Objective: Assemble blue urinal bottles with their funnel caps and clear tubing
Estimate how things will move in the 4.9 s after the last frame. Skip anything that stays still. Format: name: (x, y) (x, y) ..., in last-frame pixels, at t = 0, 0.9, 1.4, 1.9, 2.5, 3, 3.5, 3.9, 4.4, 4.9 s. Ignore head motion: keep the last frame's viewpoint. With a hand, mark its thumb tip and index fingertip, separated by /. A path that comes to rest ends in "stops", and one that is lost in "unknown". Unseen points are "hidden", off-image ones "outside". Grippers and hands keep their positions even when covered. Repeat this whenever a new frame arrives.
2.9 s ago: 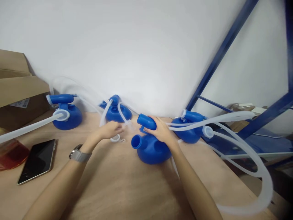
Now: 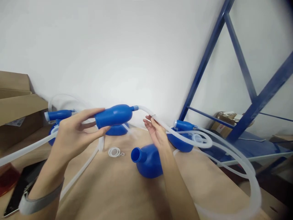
blue urinal bottle: (149, 162) (149, 162) (149, 162) (149, 162) (149, 162) (151, 159) (151, 152) (150, 154) stops
blue funnel: hidden (147, 137) (137, 133) (111, 119) (116, 136) (127, 141) stops
clear tubing with bottle cap: (201, 145) (217, 148) (213, 166) (216, 156) (217, 147) (217, 147) (215, 145) stops
white plastic ring: (114, 152) (114, 152) (114, 152) (114, 152) (114, 152) (116, 148) (118, 145) (119, 143) (136, 142) (137, 142)
left hand: (112, 126)/(107, 110) (138, 132)/(132, 140) (130, 138)/(136, 127) (104, 124)/(98, 113) (118, 137)/(120, 130) (122, 146)/(122, 131) unknown
right hand: (152, 115)/(148, 115) (164, 120)/(164, 124) (161, 126)/(169, 131) unknown

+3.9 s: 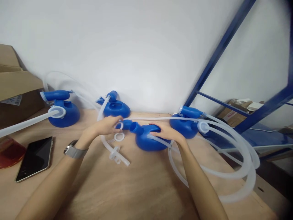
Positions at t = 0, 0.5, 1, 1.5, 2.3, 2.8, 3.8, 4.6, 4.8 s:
blue funnel: (127, 125) (127, 125) (127, 125) (127, 125) (123, 120) (155, 117) (151, 123) (154, 127) (140, 134)
white plastic ring: (119, 126) (137, 126) (137, 126) (138, 125) (137, 118) stops
white plastic ring: (119, 137) (119, 137) (119, 137) (119, 137) (119, 137) (124, 130) (134, 118) (145, 124) (127, 132)
left hand: (122, 132)/(124, 124) (137, 129)/(137, 125) (142, 130)/(143, 124) (139, 128)/(140, 118) (128, 120)/(128, 113) unknown
right hand: (150, 133)/(148, 124) (148, 135)/(151, 130) (147, 136)/(156, 133) (148, 136)/(154, 132) (131, 137)/(133, 111) (153, 125)/(155, 110) (149, 134)/(147, 115) (151, 138)/(146, 121) (141, 141)/(136, 125)

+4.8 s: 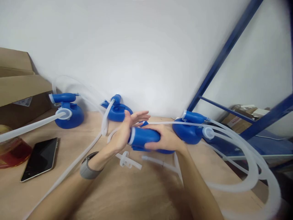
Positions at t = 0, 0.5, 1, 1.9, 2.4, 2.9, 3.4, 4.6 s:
blue funnel: (146, 137) (144, 141) (145, 131) (160, 121) (151, 122) (153, 137) (153, 135) (148, 135)
white plastic ring: (132, 136) (131, 132) (131, 128) (154, 116) (141, 117) (139, 129) hidden (138, 133)
translucent white lid: hidden hidden hidden (123, 118) (135, 114) (136, 130) (137, 126) (134, 133)
left hand: (132, 114)/(149, 114) (130, 127)/(152, 122) (129, 115)/(138, 112) (127, 117)/(125, 115) (137, 116)/(132, 114) (141, 134)/(149, 117) (140, 126)/(145, 111) (137, 117)/(140, 114)
right hand: (145, 145)/(140, 128) (141, 147)/(136, 137) (143, 137)/(141, 124) (156, 123)/(159, 117) (148, 126)/(149, 116) (145, 125)/(144, 129) (150, 117)/(143, 120) (146, 129)/(147, 132)

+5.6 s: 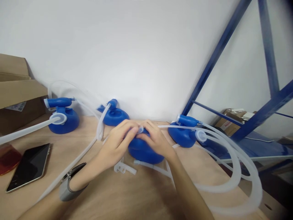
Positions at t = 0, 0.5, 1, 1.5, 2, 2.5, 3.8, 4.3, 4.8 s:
blue urinal bottle: (146, 151) (146, 151) (146, 151) (146, 151) (146, 151) (146, 149) (156, 142) (154, 146) (148, 148)
blue funnel: (141, 134) (142, 134) (142, 136) (143, 136) (145, 135) (118, 121) (125, 143) stops
clear tubing with bottle cap: (224, 142) (224, 142) (224, 142) (224, 142) (224, 142) (224, 142) (222, 141) (218, 139) (213, 138)
white plastic ring: hidden hidden hidden hidden hidden (126, 130) (138, 124) (134, 133) (126, 135)
white plastic ring: hidden hidden hidden hidden (135, 135) (106, 119) (114, 141) (114, 141) hidden
translucent white lid: (139, 130) (136, 130) (135, 132) (134, 134) (132, 135) (104, 118) (113, 141) (113, 141) hidden
left hand: (137, 128)/(142, 131) (136, 129)/(132, 139) (134, 132)/(131, 140) (136, 134)/(132, 140) (139, 144)/(143, 126) (112, 122)/(108, 114) (119, 179)/(124, 166) (120, 118)/(116, 125) (118, 112)/(113, 120)
right hand: (136, 133)/(136, 133) (140, 128)/(138, 124) (138, 133)/(135, 131) (139, 134)/(138, 135) (147, 123)/(146, 128) (143, 139)/(140, 131) (155, 135)/(152, 131) (153, 140)/(149, 134) (146, 143)/(143, 138)

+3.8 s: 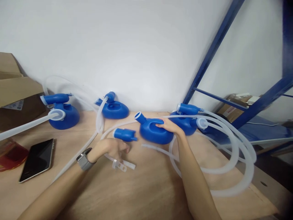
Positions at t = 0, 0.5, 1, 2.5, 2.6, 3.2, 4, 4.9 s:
blue urinal bottle: (156, 131) (154, 135) (148, 138) (142, 143) (143, 143) (145, 143) (143, 144) (142, 145)
clear tubing with bottle cap: (222, 126) (218, 124) (212, 123) (210, 121) (213, 120) (212, 121) (224, 125) (218, 125)
white plastic ring: (138, 116) (134, 125) (126, 127) (122, 126) (123, 125) hidden hidden hidden
left hand: (122, 167)/(126, 156) (117, 110)/(114, 118) (115, 104)/(111, 113) (122, 124)/(120, 121) (127, 129)/(122, 121) (131, 127)/(128, 117) (131, 123)/(132, 124) (131, 122)/(131, 125)
right hand: (155, 125)/(152, 122) (153, 130)/(149, 125) (146, 133)/(143, 129) (141, 136)/(138, 131) (141, 136)/(138, 130) (142, 136)/(139, 129) (136, 128)/(135, 127) (134, 126)/(133, 127)

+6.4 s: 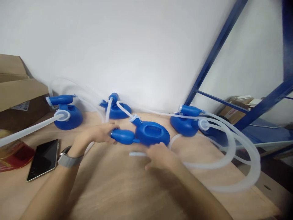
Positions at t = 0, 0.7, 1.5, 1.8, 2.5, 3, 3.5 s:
blue funnel: (124, 136) (114, 115) (127, 110) (124, 111) (130, 120) (137, 119) (138, 115)
clear tubing with bottle cap: (220, 127) (229, 130) (231, 129) (231, 129) (230, 128) (233, 128) (222, 126)
white plastic ring: (111, 134) (101, 116) (103, 114) (101, 114) (106, 123) (112, 125) (110, 124)
translucent white lid: (110, 134) (99, 117) (102, 114) (99, 114) (104, 123) (111, 125) (108, 124)
left hand: (115, 142)/(120, 131) (115, 125)/(115, 108) (122, 121)/(116, 107) (117, 121)/(113, 108) (125, 125)/(120, 126) (133, 127)/(126, 123) (130, 129)/(126, 112)
right hand: (145, 165)/(146, 156) (154, 126)/(146, 121) (161, 116)/(155, 115) (159, 116)/(154, 115) (158, 119)/(152, 116) (164, 119)/(158, 111) (165, 115)/(160, 124)

